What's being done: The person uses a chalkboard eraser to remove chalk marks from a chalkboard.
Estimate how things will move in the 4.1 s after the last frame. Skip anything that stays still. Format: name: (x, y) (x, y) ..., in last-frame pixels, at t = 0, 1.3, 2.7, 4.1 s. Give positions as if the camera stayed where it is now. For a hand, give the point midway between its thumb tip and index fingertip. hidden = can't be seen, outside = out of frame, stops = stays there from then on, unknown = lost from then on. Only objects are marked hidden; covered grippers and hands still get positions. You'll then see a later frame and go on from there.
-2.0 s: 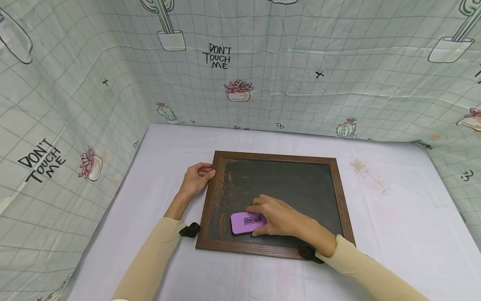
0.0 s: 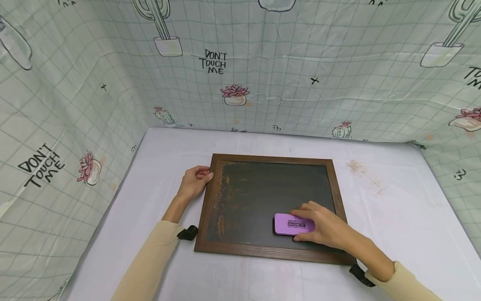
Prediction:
purple chalkboard eraser: (294, 225) (311, 205) (336, 178) (371, 174)
right hand: (293, 225) (310, 207) (334, 181) (369, 172)

